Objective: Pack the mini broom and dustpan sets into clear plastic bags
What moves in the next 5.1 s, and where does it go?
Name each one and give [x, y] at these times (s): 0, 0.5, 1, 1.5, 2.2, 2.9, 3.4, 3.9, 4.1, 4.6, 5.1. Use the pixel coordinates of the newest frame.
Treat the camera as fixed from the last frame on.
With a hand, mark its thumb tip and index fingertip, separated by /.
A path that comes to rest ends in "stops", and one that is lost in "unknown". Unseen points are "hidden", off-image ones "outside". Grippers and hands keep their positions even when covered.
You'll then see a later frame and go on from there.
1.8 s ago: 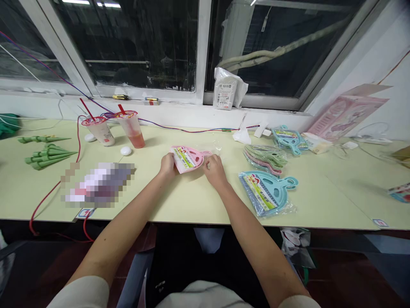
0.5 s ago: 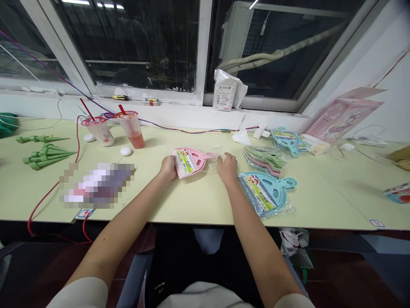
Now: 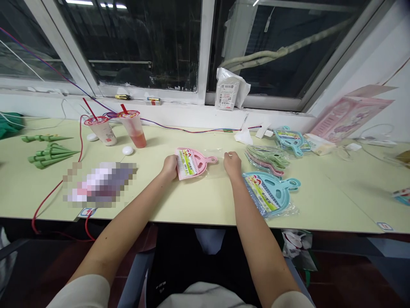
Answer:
pink mini broom and dustpan set: [192, 163] [192, 163] [194, 163] [195, 161] [203, 162] [205, 162] [198, 171] [198, 180] [199, 180] [203, 182] [203, 183]
clear plastic bag: [204, 163] [203, 164] [203, 164] [202, 163] [205, 163] [204, 163] [196, 171] [197, 178] [198, 179] [203, 181] [203, 183]
left hand: [183, 155]/[184, 153] [181, 156]/[182, 153] [182, 158]/[182, 153] [182, 157]/[182, 152] [187, 155]/[190, 156] [185, 158]/[183, 156] [178, 160]/[181, 160] [187, 164]/[190, 165] [191, 166]/[191, 172] [189, 167]/[192, 168] [188, 170]/[190, 171]
right hand: [227, 154]/[227, 153] [226, 160]/[227, 154] [222, 161]/[225, 156] [221, 158]/[222, 157] [224, 158]/[224, 157] [227, 157]/[227, 156] [220, 172]/[220, 173] [207, 170]/[201, 171] [205, 175]/[204, 182] [208, 159]/[206, 155] [215, 164]/[211, 159]

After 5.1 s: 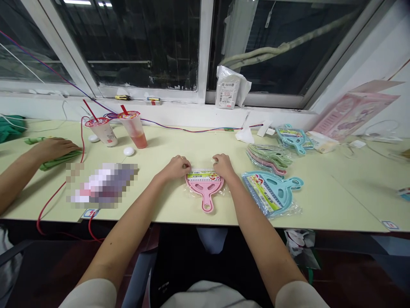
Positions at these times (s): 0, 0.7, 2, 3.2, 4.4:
left hand: [189, 169]/[191, 170] [190, 163]/[192, 163] [187, 164]/[189, 162] [185, 169]/[190, 172] [199, 178]/[203, 173]
right hand: [216, 164]/[212, 159] [216, 159]/[212, 159] [218, 159]/[213, 160] [218, 168]/[210, 169] [201, 175]/[197, 168]

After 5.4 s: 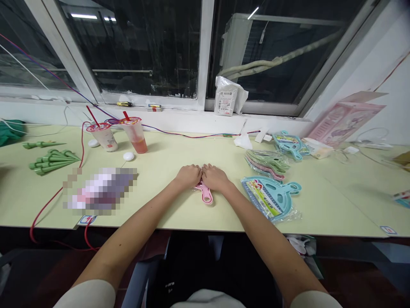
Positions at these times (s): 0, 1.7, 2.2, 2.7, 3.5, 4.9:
pink mini broom and dustpan set: [203, 187] [202, 181] [202, 174] [202, 175] stops
clear plastic bag: [203, 187] [202, 180] [202, 174] [202, 175] stops
left hand: [199, 173]/[198, 176] [190, 169]/[189, 165] [186, 158]/[184, 152] [186, 161]/[187, 156] [198, 170]/[203, 170] [194, 170]/[198, 172]
right hand: [203, 173]/[202, 168] [212, 172]/[217, 163] [218, 164]/[224, 158] unknown

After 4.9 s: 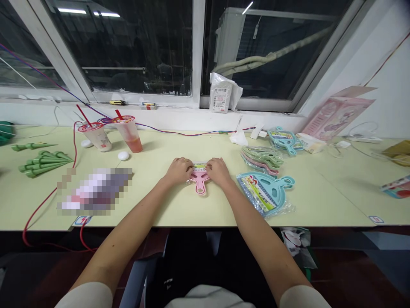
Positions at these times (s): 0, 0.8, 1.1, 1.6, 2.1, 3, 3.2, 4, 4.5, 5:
left hand: [190, 167]/[194, 169] [196, 168]/[200, 167] [195, 165]/[195, 169] [188, 162]/[187, 169] [189, 164]/[190, 168] [183, 160]/[183, 171] [181, 160]/[183, 168] [181, 164]/[182, 167] stops
right hand: [209, 166]/[206, 167] [205, 168]/[201, 165] [208, 167]/[206, 166] [212, 166]/[210, 167] [211, 165]/[209, 168] [213, 167]/[213, 170] [213, 167]/[213, 170] [216, 163]/[217, 165] stops

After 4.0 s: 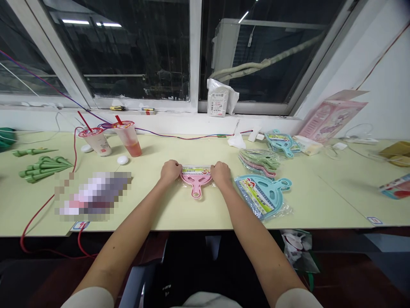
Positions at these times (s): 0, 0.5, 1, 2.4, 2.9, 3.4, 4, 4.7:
pink mini broom and dustpan set: [196, 178] [196, 179] [196, 179] [194, 179] [244, 178] [261, 191] [261, 190] [265, 190]
clear plastic bag: [196, 178] [196, 179] [196, 179] [194, 179] [244, 178] [261, 192] [261, 191] [265, 191]
right hand: [214, 166]/[215, 168] [215, 166]/[214, 169] [215, 167]/[214, 169] [213, 184]/[210, 182] [264, 175]/[255, 173] [281, 182]/[267, 177] [291, 182]/[272, 174] [223, 178]/[218, 179]

